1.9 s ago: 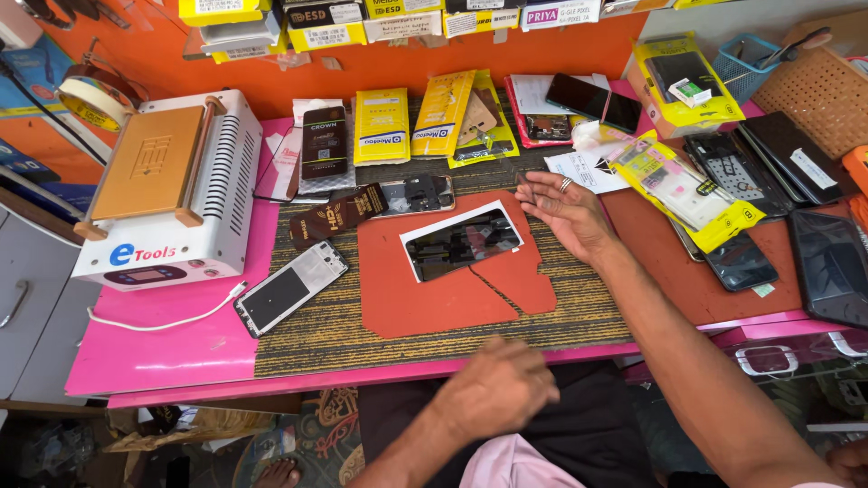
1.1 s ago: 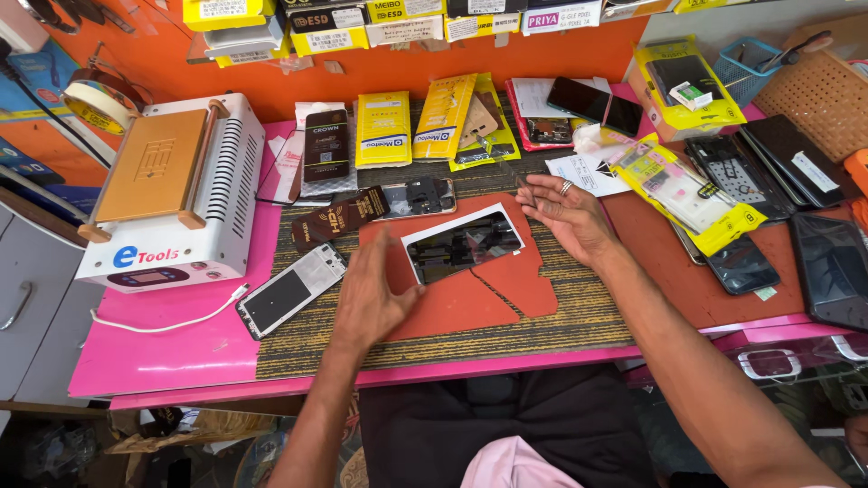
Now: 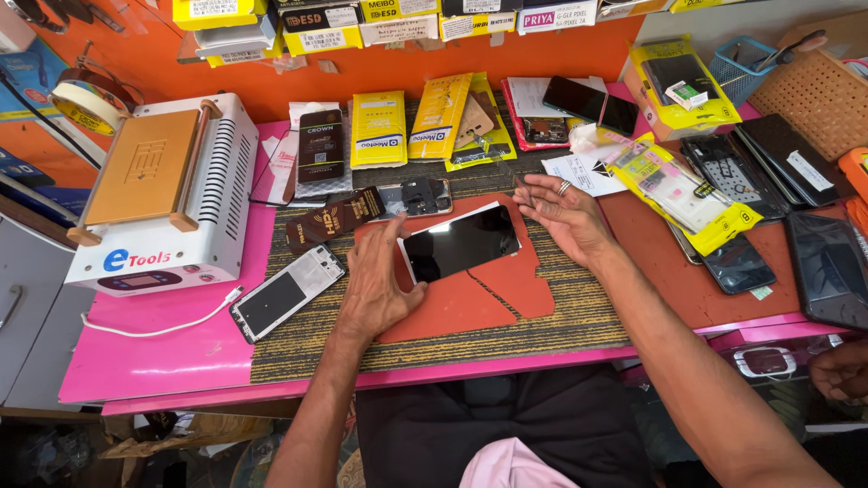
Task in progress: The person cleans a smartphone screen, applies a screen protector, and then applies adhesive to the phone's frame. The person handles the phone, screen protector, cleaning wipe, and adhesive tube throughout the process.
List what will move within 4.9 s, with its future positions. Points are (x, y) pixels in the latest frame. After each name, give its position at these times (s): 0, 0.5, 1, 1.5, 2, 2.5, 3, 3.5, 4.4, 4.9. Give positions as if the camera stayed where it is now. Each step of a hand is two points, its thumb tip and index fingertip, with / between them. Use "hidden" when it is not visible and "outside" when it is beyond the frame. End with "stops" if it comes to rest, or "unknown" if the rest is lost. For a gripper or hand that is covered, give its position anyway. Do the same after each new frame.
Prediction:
right hand: (540, 203)/(529, 179) (540, 203)/(527, 178) (537, 208)/(527, 179) (502, 258)/(492, 207) (497, 265)/(481, 212) stops

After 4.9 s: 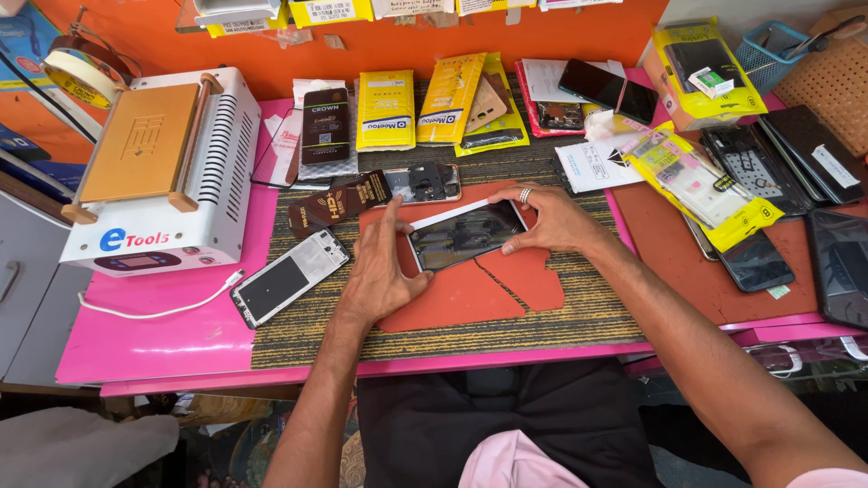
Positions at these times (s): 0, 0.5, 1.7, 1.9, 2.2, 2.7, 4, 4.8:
right hand: (504, 258)/(490, 200) (505, 259)/(490, 201) (520, 205)/(509, 192) (520, 200)/(509, 191) (502, 230)/(488, 217) (456, 296)/(440, 266) (467, 294)/(453, 264) (527, 266)/(514, 242)

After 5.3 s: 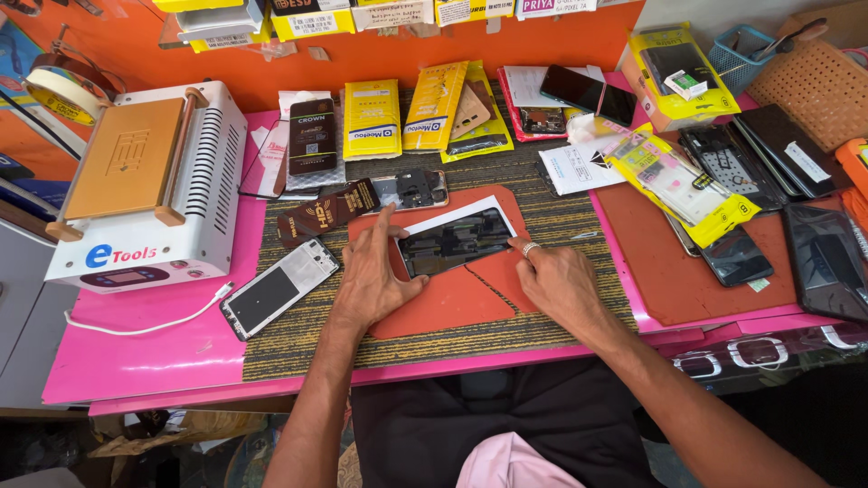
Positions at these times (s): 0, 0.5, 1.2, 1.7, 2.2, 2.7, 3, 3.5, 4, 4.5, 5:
right hand: (526, 258)/(515, 238) (518, 237)/(507, 229) (511, 222)/(500, 213) (500, 232)/(486, 224) (496, 227)/(483, 220) (498, 211)/(483, 204) (526, 190)/(510, 190) (524, 197)/(510, 197) stops

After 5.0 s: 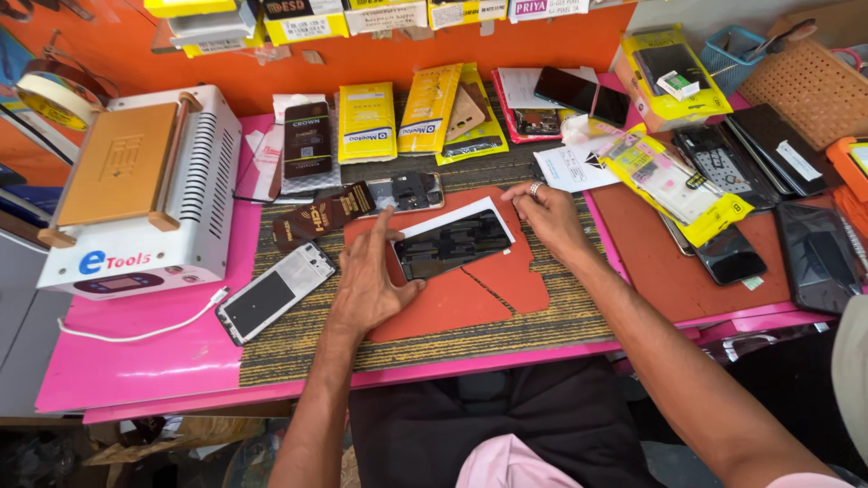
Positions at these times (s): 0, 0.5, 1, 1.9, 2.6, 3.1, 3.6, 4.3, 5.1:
black phone screen panel: (453, 244) (453, 243) (453, 243) (456, 241) (400, 125) (372, 121) (368, 132) stops
blank white rectangular sheet: (449, 230) (449, 230) (449, 230) (449, 230) (449, 230) (449, 230) (449, 240) (557, 156) (545, 184)
silver and black phone frame: (275, 293) (275, 293) (275, 293) (275, 293) (275, 293) (275, 293) (284, 286) (303, 265) (470, 265)
left hand: (421, 288)/(385, 206) (422, 289)/(386, 207) (422, 289)/(387, 208) (452, 274)/(432, 201) (402, 152)/(362, 106) (395, 138)/(343, 109) (294, 306)/(261, 233) (307, 300)/(275, 226) (461, 280)/(439, 225)
right hand: (520, 199)/(506, 200) (520, 199)/(507, 199) (521, 200)/(507, 200) (520, 199)/(507, 198) (521, 199)/(508, 200) (523, 199)/(509, 198) (491, 217)/(490, 189) (591, 151)/(605, 134) (857, 60)/(834, 64)

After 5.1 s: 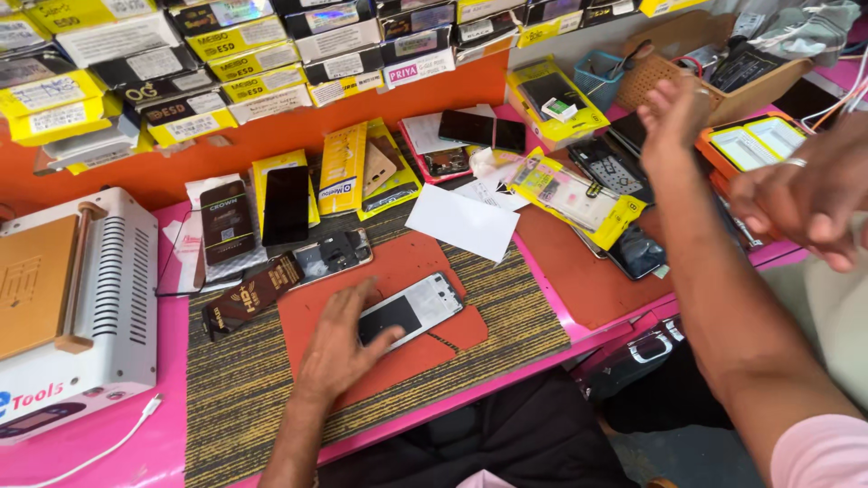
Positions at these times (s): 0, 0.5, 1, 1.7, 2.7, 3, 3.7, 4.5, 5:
blank white rectangular sheet: (462, 222) (462, 222) (462, 222) (462, 222) (462, 222) (441, 223) (456, 204) stops
black and white adhesive tube: hidden hidden hidden hidden hidden hidden hidden (629, 170) (594, 203)
left hand: (399, 331)/(368, 281) (329, 286)/(325, 288) (354, 288)/(339, 284) (342, 287)/(332, 289) stops
right hand: (690, 72)/(677, 76) (745, 96)/(704, 93) (704, 118)/(668, 115) (688, 127)/(653, 126) (475, 212)/(484, 178) (459, 221)/(454, 195) (483, 202)/(478, 190) (492, 202)/(488, 189) (599, 215)/(560, 191)

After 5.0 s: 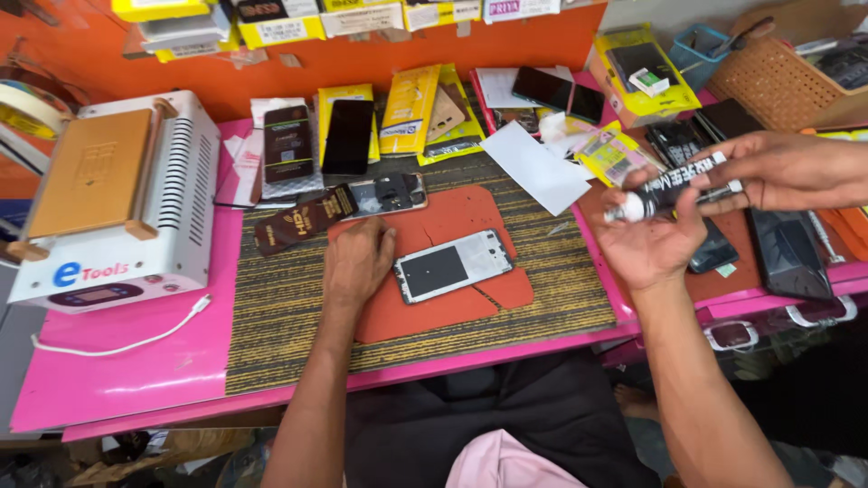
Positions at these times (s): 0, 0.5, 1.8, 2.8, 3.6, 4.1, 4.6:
black and white adhesive tube: (671, 188) (469, 268) (587, 163) (467, 219) (472, 224) (477, 245) (491, 234)
left hand: (391, 231)/(383, 234) (439, 215)/(463, 230) (376, 232)/(374, 226) (423, 228)/(422, 228) (423, 213)/(423, 237) (429, 218)/(416, 255) (441, 240)/(446, 222)
right hand: (689, 197)/(647, 167) (461, 273)/(453, 284) (612, 157)/(608, 151) (481, 216)/(472, 211) (479, 229)/(475, 211) (476, 252)/(478, 234) (495, 230)/(492, 225)

